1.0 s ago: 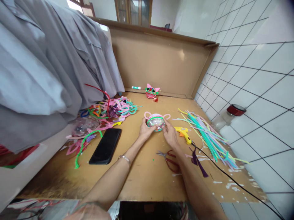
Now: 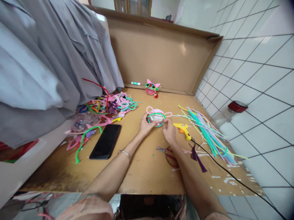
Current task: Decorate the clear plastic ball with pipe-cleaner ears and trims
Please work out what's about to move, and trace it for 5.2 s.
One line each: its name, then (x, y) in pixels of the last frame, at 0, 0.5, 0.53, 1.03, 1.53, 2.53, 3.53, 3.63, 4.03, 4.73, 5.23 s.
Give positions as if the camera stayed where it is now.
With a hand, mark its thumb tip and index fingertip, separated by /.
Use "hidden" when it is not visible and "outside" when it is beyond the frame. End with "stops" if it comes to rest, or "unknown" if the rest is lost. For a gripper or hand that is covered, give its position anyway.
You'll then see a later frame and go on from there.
red-handled scissors: (169, 155) (169, 155) (169, 155) (169, 155) (169, 155) (169, 155) (169, 155) (169, 155) (169, 155) (166, 153) (178, 144)
left hand: (158, 121)/(152, 113) (158, 121)/(150, 113) (158, 121)/(150, 113) (158, 122)/(151, 114) (158, 121)/(151, 114) (146, 120)/(143, 116) (157, 129)/(156, 136) (158, 130)/(156, 136) (158, 129)/(157, 136) (154, 130)/(153, 135) (161, 139)/(160, 145)
right hand: (165, 126)/(163, 122) (166, 125)/(165, 122) (166, 125)/(165, 122) (166, 125)/(165, 121) (166, 125)/(165, 122) (167, 121)/(167, 125) (159, 123)/(159, 128) (159, 123)/(159, 128) (159, 123)/(159, 127) (163, 153)/(166, 147) (174, 142)/(176, 141)

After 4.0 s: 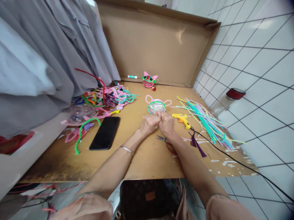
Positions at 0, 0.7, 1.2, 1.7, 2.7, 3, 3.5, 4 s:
red-handled scissors: (167, 143) (166, 142) (178, 134) (181, 134) (177, 132) stops
pale yellow pipe cleaner: hidden hidden hidden hidden hidden (198, 121) (204, 114) (215, 111)
left hand: (158, 119)/(157, 125) (154, 120)/(153, 125) (161, 128)/(160, 133) (164, 135)/(162, 140) (161, 132)/(160, 136) (160, 131)/(160, 135) (160, 129)/(161, 132) (161, 128)/(163, 129)
right hand: (158, 113)/(159, 118) (163, 141)/(166, 135) (173, 131)/(176, 130) (176, 128)/(176, 127) (195, 120)/(196, 118) (197, 114)/(196, 114) (202, 107)/(208, 110) (220, 112)/(225, 112)

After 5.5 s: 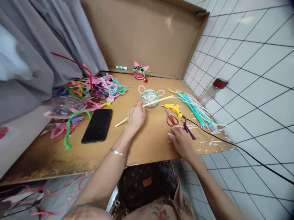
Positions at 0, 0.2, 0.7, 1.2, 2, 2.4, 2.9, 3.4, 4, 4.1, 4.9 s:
pale yellow pipe cleaner: (144, 106) (145, 108) (144, 110) (140, 115) (135, 117) stops
left hand: (143, 108)/(142, 107) (146, 111)/(145, 106) (152, 109)/(152, 108) (142, 112)/(148, 107) (144, 107)/(142, 105) (146, 98)/(141, 96) (147, 103)/(141, 97) (146, 102)/(136, 89) (146, 103)/(135, 89) (146, 103)/(136, 89) (147, 102)/(139, 89)
right hand: (172, 137)/(169, 133) (169, 145)/(165, 144) (172, 109)/(169, 107) (165, 112)/(162, 112) (159, 112)/(155, 110) (157, 100)/(155, 102) (156, 101)/(155, 99) (155, 101)/(155, 98) (156, 102)/(156, 98) (157, 101)/(158, 97) (142, 90)/(139, 91)

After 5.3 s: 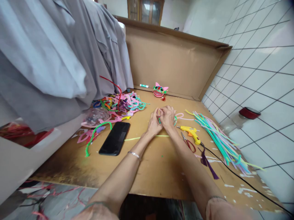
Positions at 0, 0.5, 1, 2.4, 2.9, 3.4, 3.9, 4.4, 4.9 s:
left hand: (164, 122)/(158, 108) (164, 121)/(158, 108) (165, 122)/(159, 108) (156, 113)/(157, 114) (157, 115)/(153, 109) (162, 120)/(156, 111) stops
right hand: (162, 110)/(159, 110) (163, 112)/(161, 109) (165, 115)/(164, 108) (160, 112)/(158, 114) (161, 111)/(158, 115) (183, 117)/(185, 110) (181, 121)/(185, 114) (178, 120)/(183, 111) (178, 120)/(182, 111)

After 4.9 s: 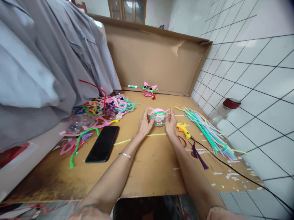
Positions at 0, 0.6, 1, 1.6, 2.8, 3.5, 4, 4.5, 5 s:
left hand: (153, 119)/(149, 108) (152, 118)/(143, 110) (150, 117)/(142, 110) (156, 119)/(144, 110) (157, 120)/(145, 110) (155, 120)/(150, 114) (155, 119)/(150, 114) unknown
right hand: (167, 117)/(170, 108) (166, 119)/(175, 110) (164, 121)/(173, 110) (180, 129)/(184, 124) (161, 122)/(161, 119) (162, 124)/(164, 117) (163, 125)/(164, 118) (167, 124)/(167, 119) (163, 135)/(160, 136)

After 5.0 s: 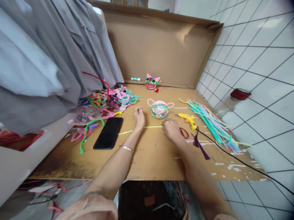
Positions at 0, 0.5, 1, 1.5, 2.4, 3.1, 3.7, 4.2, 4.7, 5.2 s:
pale yellow pipe cleaner: (144, 128) (145, 121) (154, 107) (155, 100) (158, 101) (157, 97) (150, 99) (163, 97) (156, 90) (164, 98)
left hand: (140, 109)/(141, 111) (157, 113)/(157, 113) (152, 109)/(152, 109) (143, 105)/(143, 108) (149, 110)/(149, 114) (151, 107)/(151, 114) (149, 110)/(147, 117) (151, 111)/(151, 117) (147, 108)/(147, 114) (154, 115)/(154, 118)
right hand: (165, 127)/(162, 128) (165, 118)/(162, 119) (179, 113)/(177, 113) (179, 113)/(177, 113) (171, 118)/(170, 117) (167, 117)/(168, 117) (156, 121)/(157, 120) (157, 122)/(155, 122) (154, 122)/(154, 120) (158, 121)/(157, 122)

